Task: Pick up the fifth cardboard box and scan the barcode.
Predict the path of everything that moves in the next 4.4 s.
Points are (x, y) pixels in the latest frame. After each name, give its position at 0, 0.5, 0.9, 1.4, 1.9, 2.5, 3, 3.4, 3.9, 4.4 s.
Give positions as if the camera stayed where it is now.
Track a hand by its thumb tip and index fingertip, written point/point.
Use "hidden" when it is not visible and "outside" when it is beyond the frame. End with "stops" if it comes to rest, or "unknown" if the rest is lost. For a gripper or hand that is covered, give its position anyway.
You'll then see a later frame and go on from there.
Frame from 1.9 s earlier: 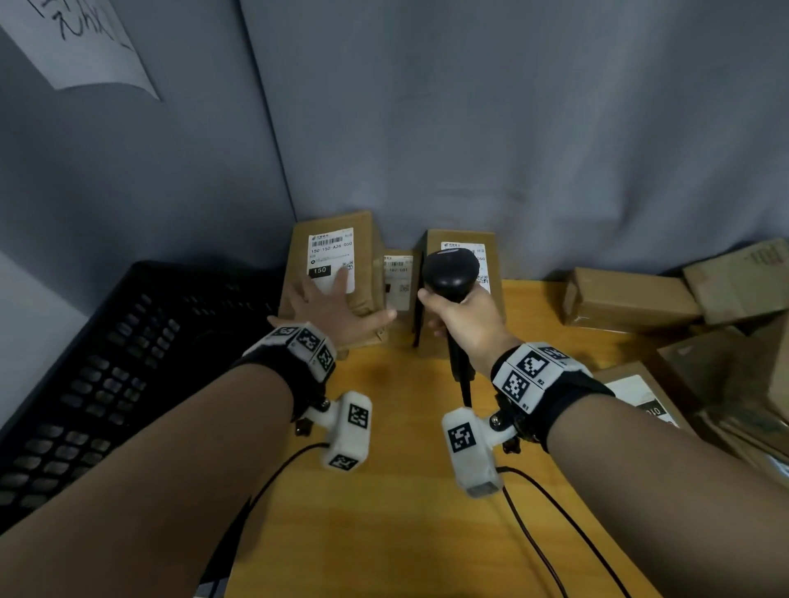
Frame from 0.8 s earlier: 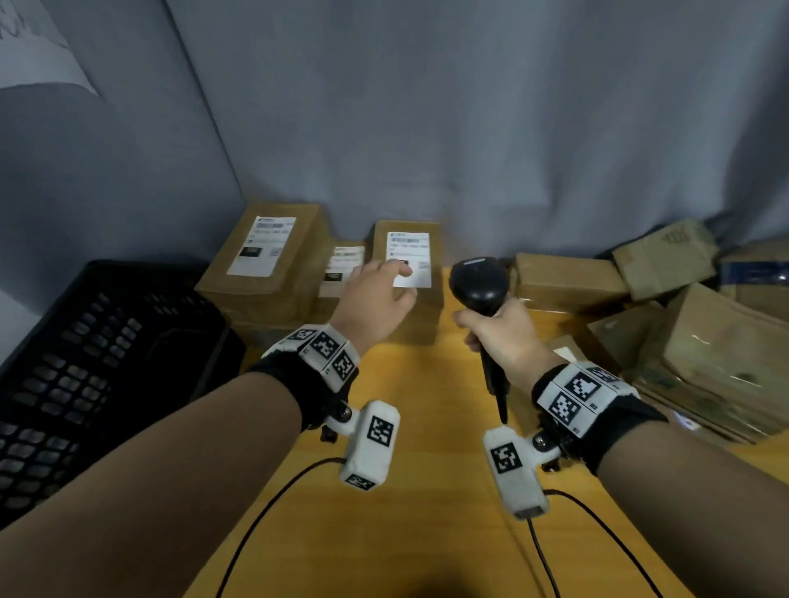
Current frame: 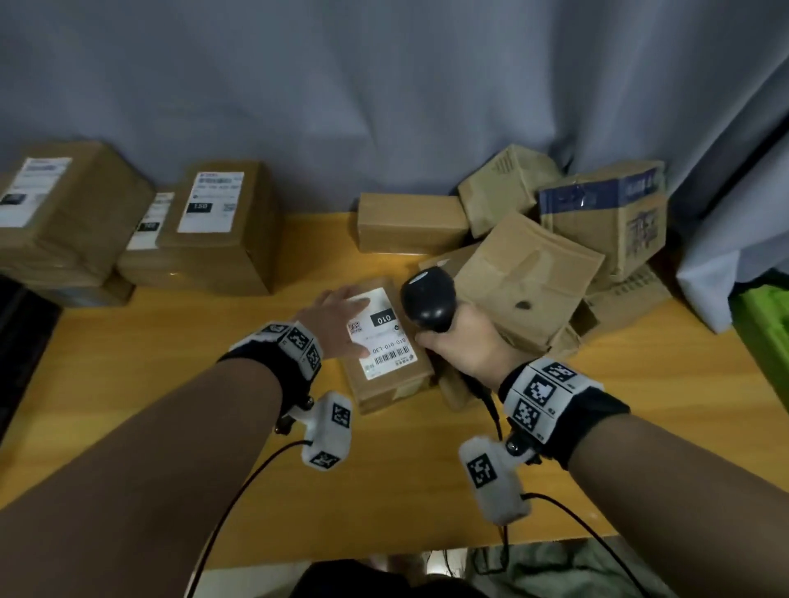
black handheld barcode scanner: (436, 314) (419, 324) (406, 303) (417, 301) (402, 237) (397, 234) (372, 137) (381, 145) (382, 147) (373, 154)
small brown box labelled 010: (385, 344) (349, 334) (335, 327) (334, 263) (330, 218) (310, 218) (315, 179) (317, 184) (318, 190) (316, 191)
left hand: (367, 353)/(365, 296) (320, 332)/(288, 289) (322, 345)/(308, 275) (341, 285)/(299, 243) (305, 242)/(301, 238) (285, 233)/(262, 188) (300, 198)/(260, 136) (298, 201)/(258, 146) (298, 207)/(258, 150) (296, 205)/(252, 148)
right hand: (415, 334)/(420, 322) (389, 339)/(401, 338) (373, 304)/(388, 293) (381, 290)/(400, 285) (360, 215)/(372, 220) (359, 235)/(374, 232) (327, 144)/(332, 158) (344, 153)/(345, 159) (339, 156)/(343, 162) (333, 159)/(335, 167)

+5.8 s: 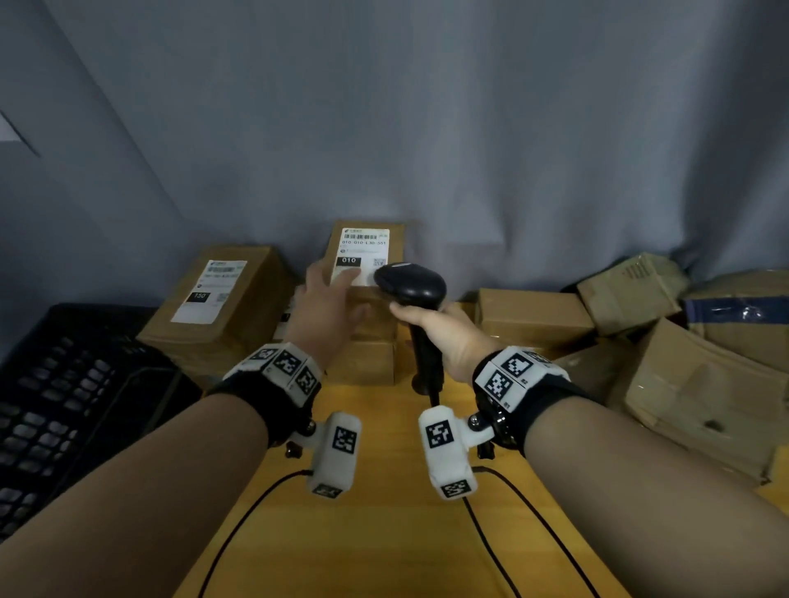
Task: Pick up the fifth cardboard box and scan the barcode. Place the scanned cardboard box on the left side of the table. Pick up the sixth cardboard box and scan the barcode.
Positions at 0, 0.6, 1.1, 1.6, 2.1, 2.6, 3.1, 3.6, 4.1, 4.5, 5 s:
black handheld barcode scanner: (419, 308) (501, 319) (777, 371) outside (745, 423) (717, 373) (722, 339) (722, 317) (686, 332) (669, 321) (671, 298)
taped brown box labelled 010: (705, 397) (705, 397) (705, 397) (719, 420) (653, 407) (628, 374) (596, 310) (568, 349) (605, 304) (585, 283) (520, 305)
left hand: (365, 305)/(354, 266) (400, 307)/(388, 270) (602, 371)/(571, 340) (663, 414)/(608, 393) (618, 409)/(537, 375) (533, 421)/(574, 336) (509, 299)/(449, 302) (529, 347)/(495, 295) (571, 271)/(487, 232) (562, 321)/(513, 268) (510, 332)/(469, 310)
right hand: (390, 307)/(398, 308) (470, 319)/(473, 326) (719, 364)/(731, 364) (754, 426)/(758, 406) (703, 422)/(710, 410) (684, 313)/(633, 344) (672, 331)/(672, 323) (665, 313)/(665, 302) (637, 314)/(636, 316) (613, 323)/(622, 310) (635, 309)/(645, 315)

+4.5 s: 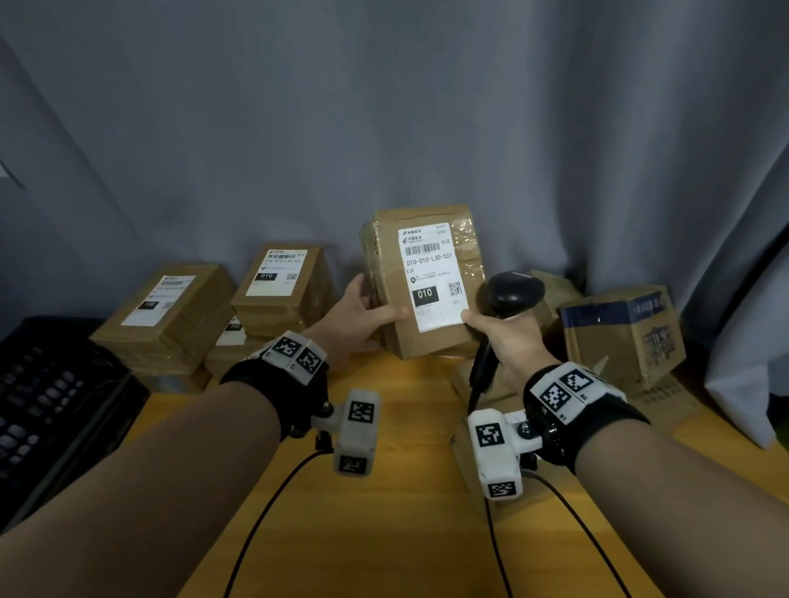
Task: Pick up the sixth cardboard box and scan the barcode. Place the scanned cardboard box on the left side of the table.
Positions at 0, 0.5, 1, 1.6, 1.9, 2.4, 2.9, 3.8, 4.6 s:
black handheld barcode scanner: (504, 314) (475, 289) (494, 272) (482, 251) (491, 240) (496, 305) (361, 295) (264, 323) (281, 403)
taped brown box labelled 010: (425, 281) (387, 302) (386, 293) (404, 302) (407, 301) (399, 310) (245, 242) (194, 315) (197, 450)
left hand: (408, 311)/(382, 273) (380, 324)/(359, 309) (389, 319)/(356, 306) (397, 328)/(367, 304) (401, 328)/(368, 303) (364, 317)/(347, 323) (199, 278)/(188, 261) (100, 324)/(128, 328) (226, 502)/(246, 432)
right hand: (460, 316)/(476, 308) (451, 298)/(457, 302) (457, 264)/(470, 289) (447, 245)/(463, 267) (456, 238)/(476, 263) (463, 303)/(467, 287) (330, 301)/(337, 282) (233, 323)/(262, 304) (257, 400)/(280, 392)

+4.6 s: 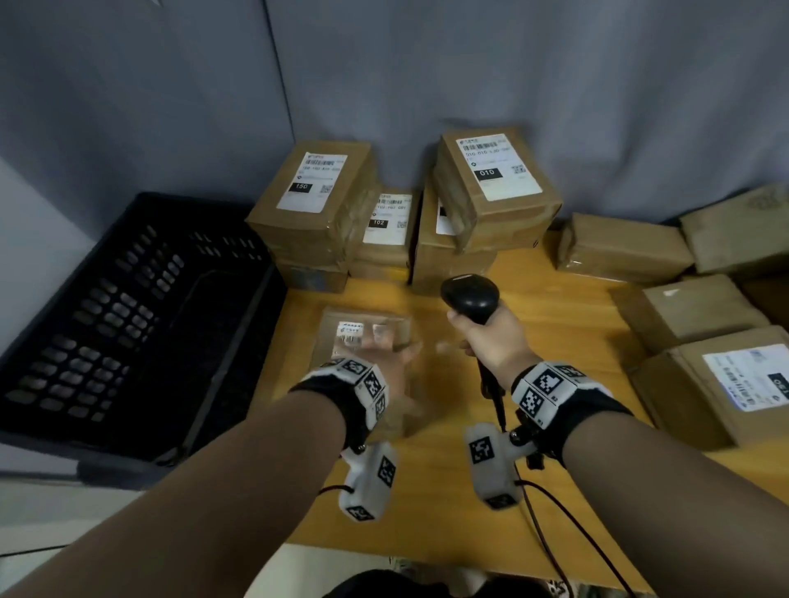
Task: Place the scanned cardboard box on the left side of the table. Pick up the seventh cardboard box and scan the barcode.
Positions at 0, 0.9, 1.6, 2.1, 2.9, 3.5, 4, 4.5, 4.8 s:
black handheld barcode scanner: (475, 314) (442, 324) (761, 349) outside (690, 364) (788, 256) outside outside outside
taped brown box labelled 010: (357, 351) (303, 316) (296, 317) stops
medium brown box labelled 150: (727, 385) (727, 385) (727, 385) (667, 388) (601, 373) (652, 268) (668, 172) (669, 183) (675, 207)
left hand: (424, 409)/(421, 340) (385, 319)/(372, 292) (639, 324)/(609, 317) (667, 376)/(622, 378) (617, 347)/(581, 367) (697, 259)/(616, 263) (732, 159)/(637, 139) (737, 181)/(648, 148) (749, 198)/(658, 175)
right hand: (451, 309)/(467, 302) (419, 325)/(434, 313) (734, 343)/(741, 353) (776, 407)/(769, 398) (664, 380)/(664, 363) (745, 268)/(750, 253) outside outside outside

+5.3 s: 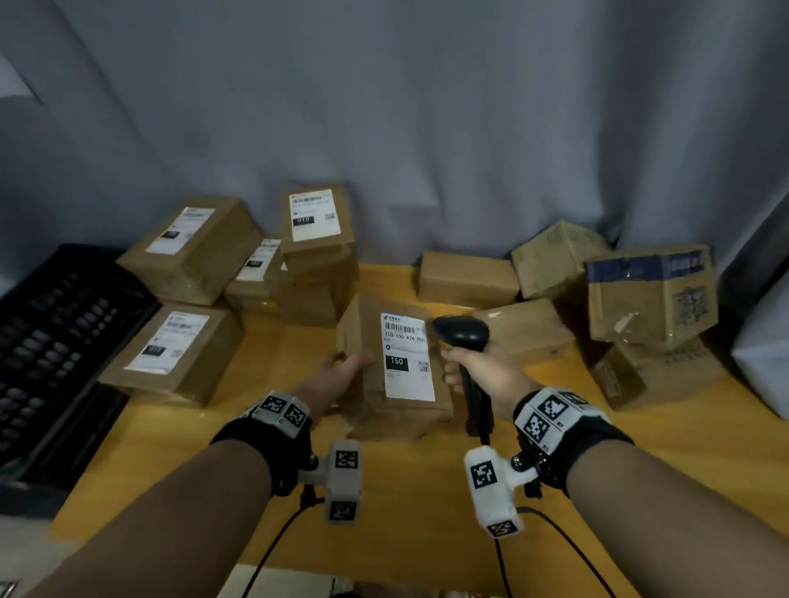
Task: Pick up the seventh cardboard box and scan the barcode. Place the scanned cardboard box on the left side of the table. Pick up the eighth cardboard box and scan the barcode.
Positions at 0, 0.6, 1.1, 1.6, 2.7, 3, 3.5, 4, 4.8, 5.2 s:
black handheld barcode scanner: (469, 354) (304, 357) (282, 337) (378, 331) (712, 300) (705, 309) (719, 261) (590, 244) (562, 263) (561, 286)
medium brown box labelled 150: (394, 364) (262, 362) (255, 350) (256, 336) stops
cardboard box with blue tape: (651, 293) (651, 293) (651, 293) (651, 293) (624, 289) (624, 289) (553, 273) (468, 269) (458, 238) (469, 261)
left hand: (373, 353)/(354, 356) (238, 351)/(224, 341) (224, 339)/(231, 334) (313, 309)/(321, 308) (682, 281)/(592, 261) (661, 296)/(583, 253) (553, 261)/(532, 224) (433, 243)/(423, 241) (414, 215)/(410, 213) (446, 225)/(431, 214)
right hand: (441, 354)/(443, 356) (276, 355)/(295, 350) (262, 341)/(269, 336) (360, 331)/(368, 329) (678, 303)/(691, 287) (677, 313)/(689, 299) (686, 237)/(697, 244) (559, 220)/(554, 233) (527, 251)/(535, 246) (531, 292)/(534, 283)

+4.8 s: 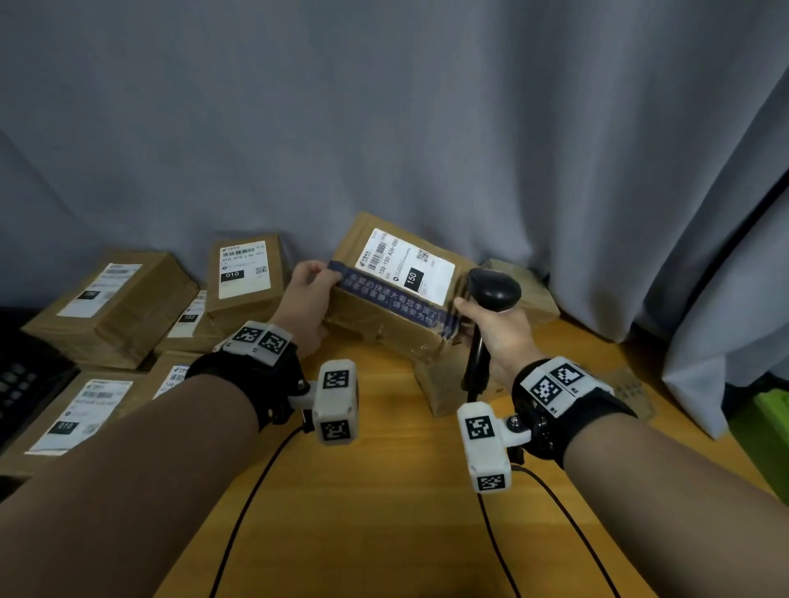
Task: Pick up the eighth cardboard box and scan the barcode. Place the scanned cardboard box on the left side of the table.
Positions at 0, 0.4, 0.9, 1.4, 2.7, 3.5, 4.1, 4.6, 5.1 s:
black handheld barcode scanner: (488, 311) (490, 332) (521, 346) (488, 332) (495, 219) (457, 297) (176, 317) (88, 374) (90, 369)
cardboard box with blue tape: (397, 284) (412, 304) (432, 345) (437, 342) (398, 274) (352, 265) (24, 330) outside outside
left hand: (339, 271)/(336, 269) (371, 279)/(359, 268) (380, 329)/(369, 323) (404, 326)/(373, 331) (391, 288)/(341, 276) (323, 275)/(300, 276) (28, 313)/(69, 321) (61, 391)/(33, 362) (56, 375)/(21, 331)
right hand: (454, 301)/(463, 295) (463, 339)/(465, 330) (493, 358)/(506, 343) (469, 344)/(474, 333) (459, 210)/(472, 236) (418, 290)/(425, 278) (129, 326)/(149, 303) (42, 387)/(67, 376) (55, 380)/(67, 376)

